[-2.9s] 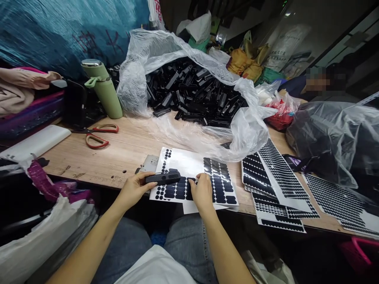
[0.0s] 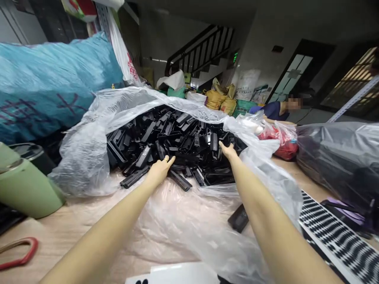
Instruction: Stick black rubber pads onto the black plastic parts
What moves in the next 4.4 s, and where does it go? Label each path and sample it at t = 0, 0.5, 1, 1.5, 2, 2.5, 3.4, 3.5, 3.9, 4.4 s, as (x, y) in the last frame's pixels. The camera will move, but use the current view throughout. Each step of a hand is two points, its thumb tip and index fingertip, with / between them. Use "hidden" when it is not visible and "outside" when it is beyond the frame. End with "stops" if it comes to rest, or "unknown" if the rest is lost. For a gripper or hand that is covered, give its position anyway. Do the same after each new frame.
black plastic part: hidden (125, 172) (106, 282) outside outside outside outside outside outside outside
black plastic part: hidden hidden (131, 243) (101, 238) stops
left hand: (166, 169)/(175, 158) (139, 178)/(133, 174) unknown
right hand: (221, 142)/(228, 146) (187, 154)/(194, 142) (134, 218)/(141, 193) outside outside outside outside outside outside outside

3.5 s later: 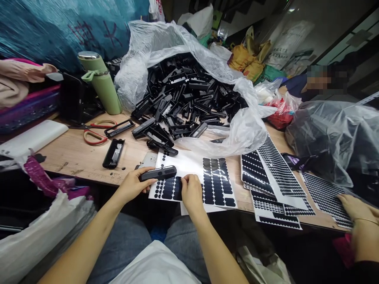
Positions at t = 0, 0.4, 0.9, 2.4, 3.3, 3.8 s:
black plastic part: (113, 153) (113, 153) (113, 153) (117, 154) (136, 179) (136, 181)
left hand: (157, 179)/(156, 168) (157, 180)/(157, 169) (157, 181)/(157, 170) (119, 160)/(119, 159) (138, 184)/(135, 173) (138, 185)/(135, 173)
right hand: (185, 178)/(182, 181) (177, 171)/(177, 174) (176, 171)/(176, 175) (174, 172)/(174, 174) (146, 174)/(147, 178) (146, 175)/(145, 178)

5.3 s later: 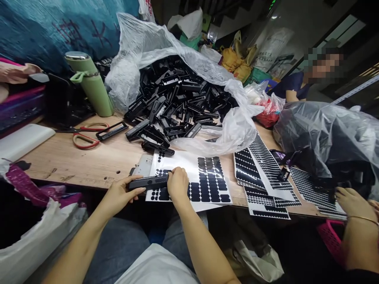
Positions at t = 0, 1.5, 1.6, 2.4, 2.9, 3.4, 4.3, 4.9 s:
black plastic part: (158, 149) (158, 149) (158, 149) (151, 158) (139, 185) (149, 181) (166, 176) (170, 176)
right hand: (171, 172)/(171, 172) (168, 178)/(167, 181) (168, 178)/(167, 181) (163, 159)/(162, 158) (162, 170)/(159, 173) (177, 163)/(177, 166) (176, 174)/(174, 177) (195, 185)/(200, 184)

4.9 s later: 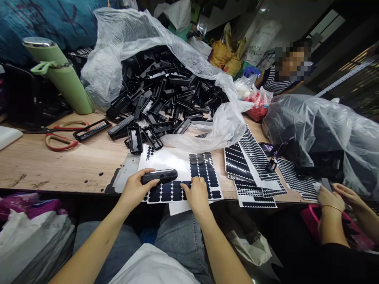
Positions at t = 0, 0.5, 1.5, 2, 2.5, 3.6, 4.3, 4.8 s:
black plastic part: (159, 176) (161, 177) (162, 177) (133, 177) hidden hidden hidden hidden
black plastic part: (153, 138) (153, 138) (153, 138) (153, 138) (146, 158) (133, 187) (150, 187) (152, 186)
left hand: (158, 180)/(154, 170) (160, 180)/(156, 171) (160, 181)/(156, 172) (143, 182)/(138, 172) unknown
right hand: (185, 183)/(190, 182) (189, 181)/(188, 184) (178, 174)/(177, 177) (171, 165)/(175, 163) (160, 156)/(156, 156) (145, 181)/(144, 185) (170, 182)/(171, 180) (178, 181)/(179, 182)

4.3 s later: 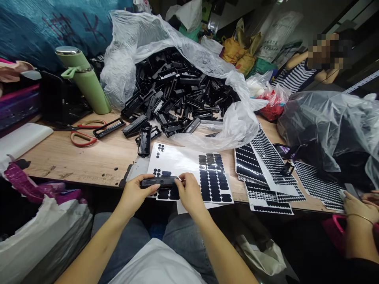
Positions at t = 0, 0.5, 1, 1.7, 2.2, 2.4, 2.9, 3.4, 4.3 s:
black plastic part: (160, 182) (162, 181) (162, 181) (161, 181) (159, 180) (158, 178) (156, 175) (154, 173) (165, 207)
right hand: (179, 179)/(180, 178) (186, 179)/(188, 179) (187, 183)/(189, 181) (190, 183)/(189, 184) (185, 170)/(186, 170) unknown

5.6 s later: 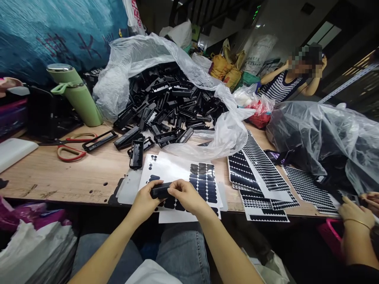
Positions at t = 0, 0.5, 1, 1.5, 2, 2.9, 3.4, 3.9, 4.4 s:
black plastic part: (162, 190) (162, 191) (163, 190) (164, 191) (168, 188) (151, 179) (156, 180) (158, 178) (161, 178)
left hand: (166, 195)/(163, 182) (164, 196)/(165, 183) (164, 196)/(166, 183) (164, 196)/(166, 184) (165, 194)/(164, 182) (151, 186)/(147, 173) (156, 187)/(149, 175) (154, 188)/(153, 173) (153, 191)/(157, 176)
right hand: (170, 189)/(172, 192) (168, 188)/(169, 191) (168, 187)/(168, 191) (168, 189)/(167, 192) (170, 193)/(169, 194) (185, 178)/(185, 181) (183, 174)/(183, 177) (158, 185)/(162, 187) (155, 185)/(163, 187)

